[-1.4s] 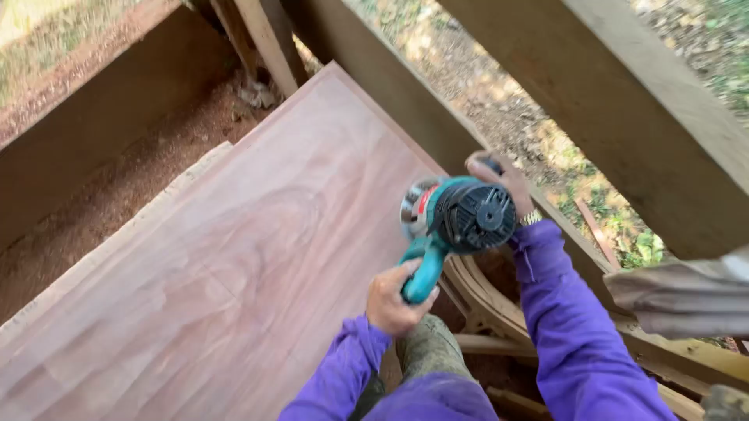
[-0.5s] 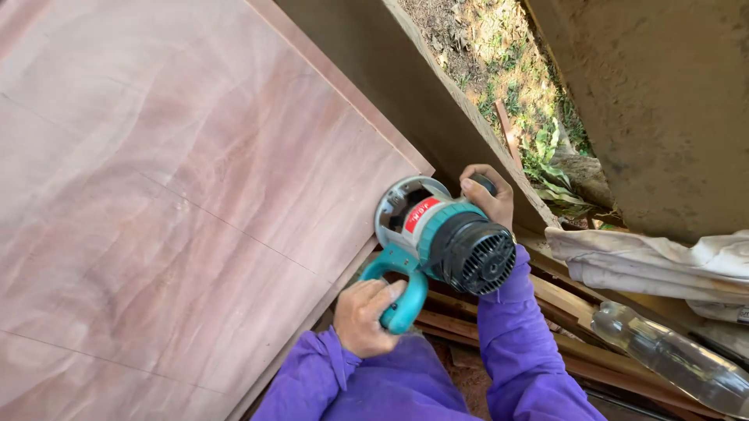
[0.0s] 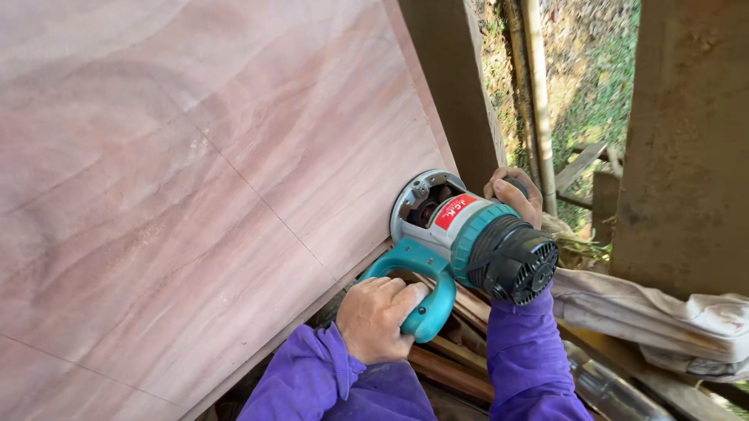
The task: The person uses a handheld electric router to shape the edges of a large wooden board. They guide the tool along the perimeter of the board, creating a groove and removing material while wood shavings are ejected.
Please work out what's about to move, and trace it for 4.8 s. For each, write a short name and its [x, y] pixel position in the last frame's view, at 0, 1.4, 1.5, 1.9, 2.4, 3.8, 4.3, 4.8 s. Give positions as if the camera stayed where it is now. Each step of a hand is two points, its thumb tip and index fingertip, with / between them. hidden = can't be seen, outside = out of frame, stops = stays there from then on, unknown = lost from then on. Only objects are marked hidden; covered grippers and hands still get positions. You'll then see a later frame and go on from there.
teal and black electric router: [470, 236] [473, 212] [474, 212] [479, 209] [481, 205] [450, 229] [433, 244] [417, 254]
left hand: [408, 328]/[426, 289] [418, 308]/[432, 262] [420, 308]/[434, 261] [423, 304]/[427, 269] [426, 300]/[432, 263] [396, 322]/[404, 288] [377, 340]/[387, 301] [363, 349]/[373, 310]
right hand: [498, 183]/[493, 185] [500, 163]/[496, 161] [501, 162]/[497, 159] [504, 159]/[499, 156] [508, 152]/[501, 151] [476, 178]/[472, 177] [464, 188]/[459, 190] [446, 197]/[443, 198]

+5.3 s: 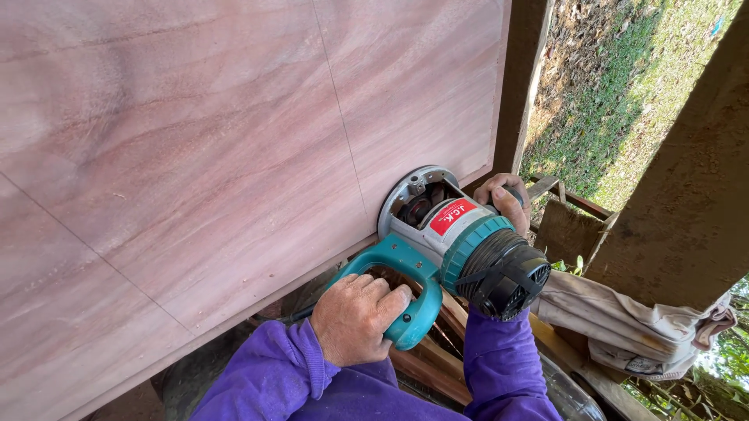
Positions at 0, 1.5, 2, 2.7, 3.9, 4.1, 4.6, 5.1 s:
teal and black electric router: [461, 241] [377, 340] [395, 356] [340, 396] outside outside outside outside
left hand: [388, 327]/[406, 293] outside/[314, 414] outside outside outside outside outside outside
right hand: [498, 191]/[491, 190] [412, 256]/[416, 246] [444, 288]/[443, 289] [405, 347]/[403, 343] outside outside outside outside

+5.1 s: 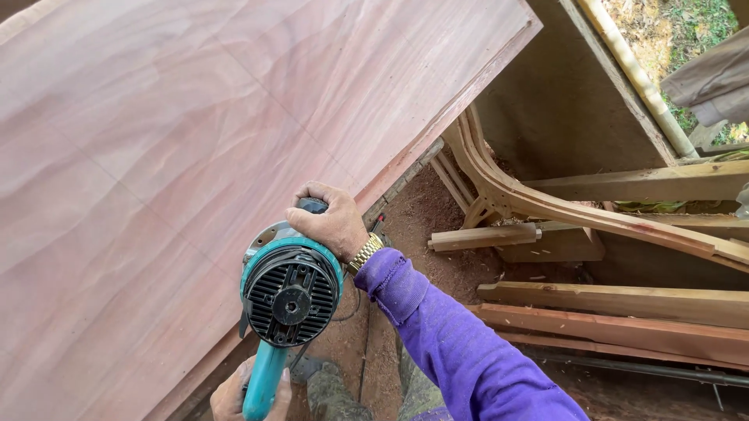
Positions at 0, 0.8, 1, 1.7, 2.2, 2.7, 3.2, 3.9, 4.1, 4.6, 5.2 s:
teal and black electric router: [290, 295] [262, 328] [253, 336] [259, 336] [259, 335] [188, 394] [196, 388] outside outside outside outside
black power cord: [302, 353] [302, 353] [318, 344] [354, 323] [376, 357] outside outside outside outside hidden hidden
left hand: [286, 373]/[248, 354] [274, 417]/[257, 401] outside/[250, 412] [295, 407]/[274, 409] [303, 405]/[257, 417] outside outside outside outside outside outside
right hand: [290, 214]/[296, 215] [241, 251]/[244, 247] [222, 265]/[228, 263] [380, 271]/[363, 235] [392, 306]/[381, 282] [141, 326]/[168, 325] [152, 323]/[165, 325] [77, 383]/[102, 372] [34, 420]/[61, 408] outside outside

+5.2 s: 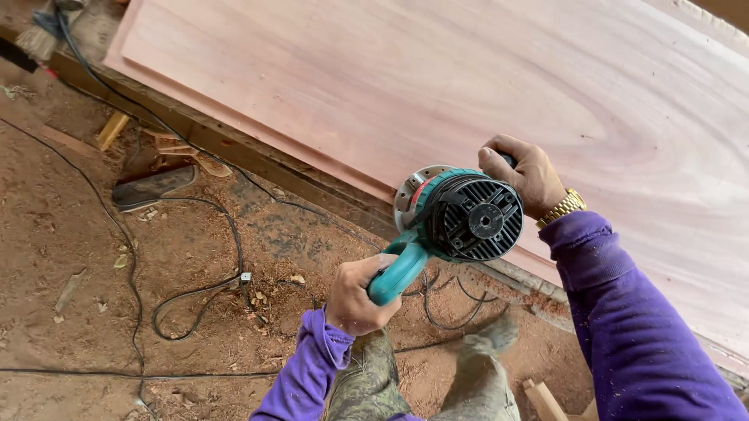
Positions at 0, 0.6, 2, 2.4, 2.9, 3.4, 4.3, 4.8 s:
teal and black electric router: [456, 216] [409, 195] [199, 82] [150, 56] [89, 28] [53, 12] outside [52, 132]
left hand: [397, 291]/[404, 269] [357, 280]/[356, 258] [146, 165]/[151, 138] [105, 137]/[105, 116] [37, 105]/[35, 86] [7, 95]/[5, 71] outside [72, 236]/[52, 219]
right hand: [481, 152]/[476, 161] [429, 128]/[433, 140] [219, 16]/[234, 35] outside/[181, 4] outside outside outside outside/[37, 38]

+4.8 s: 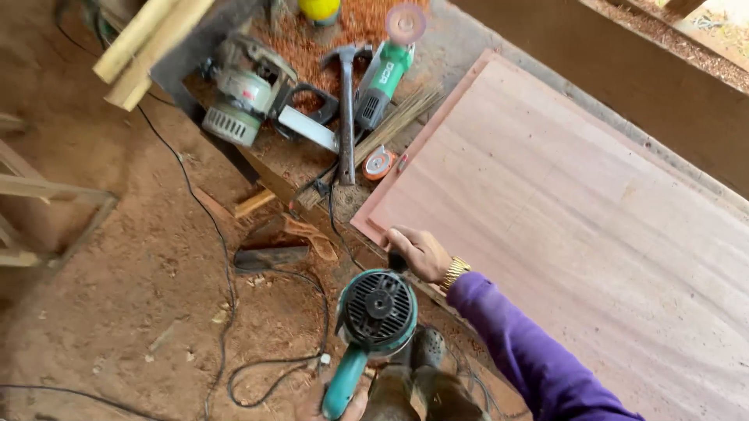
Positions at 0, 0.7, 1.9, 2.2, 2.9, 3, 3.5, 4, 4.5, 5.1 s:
teal and black electric router: [376, 313] [308, 324] [311, 297] [312, 299] [315, 303] [317, 305] [329, 305] [352, 258] [387, 221] [388, 220]
orange tape measure: [378, 164] [378, 164] [378, 164] [378, 164] [382, 156] [381, 157] [378, 151] [389, 149] stops
short red pencil: [403, 163] [403, 163] [417, 88] hidden hidden hidden hidden hidden hidden hidden
stick hand broom: [386, 131] [386, 131] [386, 131] [386, 131] [373, 133] [370, 139] [361, 142] [390, 125] stops
left hand: [364, 391]/[342, 368] [305, 391]/[292, 407] [316, 349]/[318, 366] unknown
right hand: [391, 231]/[384, 250] [363, 212]/[373, 212] [424, 86]/[415, 84] [420, 73]/[403, 52] [383, 157]/[346, 112] [381, 155]/[345, 113] [392, 146]/[353, 111] [442, 198]/[444, 167] [454, 205]/[459, 175] [465, 209]/[465, 185]

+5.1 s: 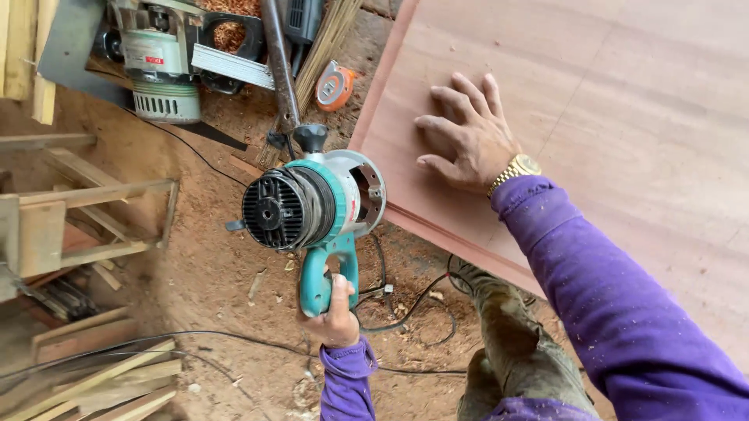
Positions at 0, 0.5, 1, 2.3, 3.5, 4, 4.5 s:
teal and black electric router: [310, 207] [306, 189] [310, 194] [323, 153] outside outside outside
left hand: [335, 277]/[322, 258] [322, 257]/[313, 244] [331, 262]/[328, 257] [331, 239]/[328, 231] [385, 85]/[381, 77] [421, 8]/outside outside
right hand: [422, 161]/[419, 123] [374, 200]/[368, 172] [375, 200]/[373, 185] [377, 172]/[386, 161] [436, 14]/[448, 3] outside outside

